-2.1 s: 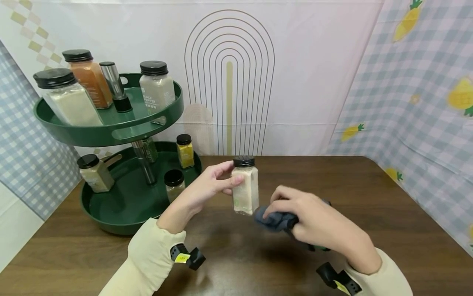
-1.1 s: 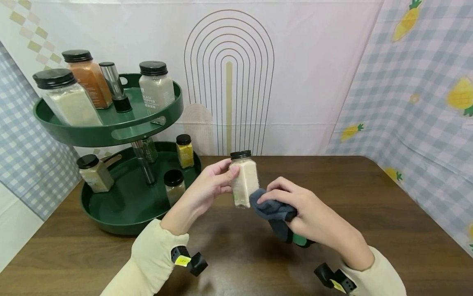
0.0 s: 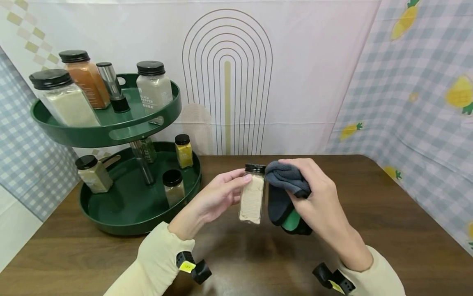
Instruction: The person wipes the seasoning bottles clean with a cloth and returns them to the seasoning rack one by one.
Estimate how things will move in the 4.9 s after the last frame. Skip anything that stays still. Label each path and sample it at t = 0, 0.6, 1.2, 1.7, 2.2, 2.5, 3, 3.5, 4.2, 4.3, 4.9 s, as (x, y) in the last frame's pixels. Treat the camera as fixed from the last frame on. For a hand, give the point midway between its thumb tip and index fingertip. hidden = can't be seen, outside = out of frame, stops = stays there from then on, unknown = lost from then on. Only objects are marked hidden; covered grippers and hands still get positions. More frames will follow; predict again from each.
small black-lidded jar of cream powder: (252, 195) (257, 202) (248, 183) (250, 187) (255, 200) (256, 200) (246, 182) (250, 190) (245, 182) (246, 182) (253, 190)
blue-gray and green cloth: (287, 196) (282, 192) (276, 211) (293, 196) (281, 193) (280, 194) (276, 213) (290, 191) (280, 217) (282, 222) (291, 198)
left hand: (254, 176) (258, 180) (244, 167) (243, 168) (257, 175) (259, 177) (245, 164) (249, 167) (243, 159) (242, 159) (254, 170)
right hand: (284, 173) (280, 183) (277, 207) (288, 185) (278, 180) (278, 183) (279, 208) (288, 178) (271, 200) (275, 210) (286, 179)

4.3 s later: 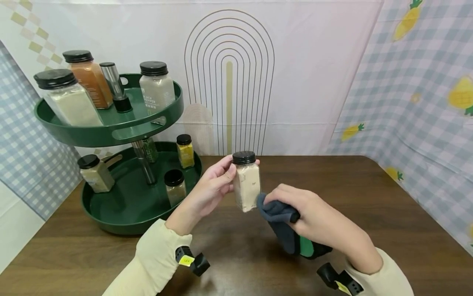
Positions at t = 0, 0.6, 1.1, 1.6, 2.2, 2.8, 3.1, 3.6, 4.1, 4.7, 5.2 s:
small black-lidded jar of cream powder: (248, 183) (255, 191) (252, 186) (248, 178) (253, 197) (249, 187) (250, 187) (254, 191) (246, 176) (250, 180) (252, 199)
blue-gray and green cloth: (284, 222) (292, 199) (282, 210) (289, 202) (280, 195) (278, 217) (290, 218) (283, 196) (288, 216) (287, 202) (282, 204)
left hand: (244, 159) (256, 170) (249, 164) (242, 159) (253, 171) (246, 165) (246, 165) (252, 165) (236, 156) (244, 170) (247, 194)
right hand: (277, 210) (288, 179) (274, 189) (285, 187) (274, 188) (275, 214) (289, 211) (276, 187) (283, 203) (285, 178) (277, 190)

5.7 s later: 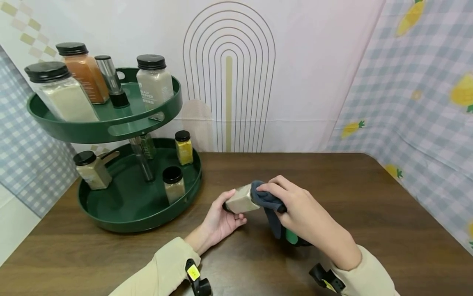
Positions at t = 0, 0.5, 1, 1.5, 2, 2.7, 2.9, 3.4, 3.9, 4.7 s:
blue-gray and green cloth: (273, 207) (286, 217) (278, 210) (279, 217) (293, 218) (275, 205) (278, 201) (288, 199) (274, 204) (291, 215)
right hand: (270, 198) (283, 209) (272, 193) (270, 203) (288, 207) (277, 203) (281, 199) (288, 195) (274, 195) (285, 200)

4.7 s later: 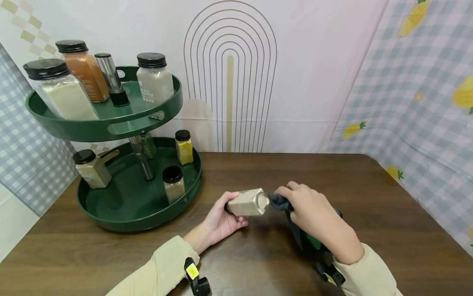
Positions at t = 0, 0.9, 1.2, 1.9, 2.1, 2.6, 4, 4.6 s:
blue-gray and green cloth: (291, 216) (280, 216) (285, 216) (278, 210) (280, 212) (289, 220) (289, 214) (271, 201)
right hand: (285, 200) (281, 212) (286, 213) (276, 200) (279, 202) (286, 210) (285, 208) (271, 196)

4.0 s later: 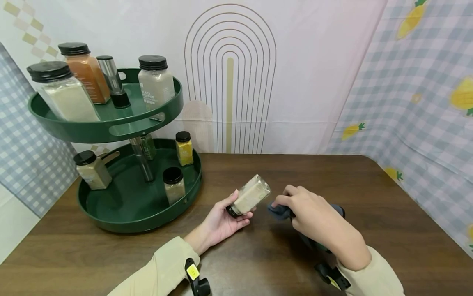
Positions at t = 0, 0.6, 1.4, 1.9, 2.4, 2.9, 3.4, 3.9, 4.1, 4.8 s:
small black-lidded jar of cream powder: (250, 196) (246, 204) (250, 203) (243, 204) (247, 201) (246, 206) stops
blue-gray and green cloth: (288, 215) (271, 201) (299, 188) (282, 193) (304, 193) (273, 205) (293, 207) (275, 208) (283, 216) (283, 219)
left hand: (244, 194) (248, 196) (247, 195) (247, 197) (244, 197) (248, 199) stops
right hand: (285, 209) (271, 196) (282, 190) (259, 215) (282, 199) (273, 194) (289, 198) (273, 195) (278, 195) (278, 197)

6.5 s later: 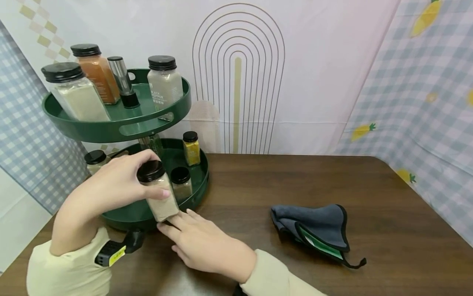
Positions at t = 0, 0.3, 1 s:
small black-lidded jar of cream powder: (158, 192) (145, 186) (165, 190)
left hand: (169, 178) (153, 173) (171, 184)
right hand: (169, 237) (163, 234) (198, 204)

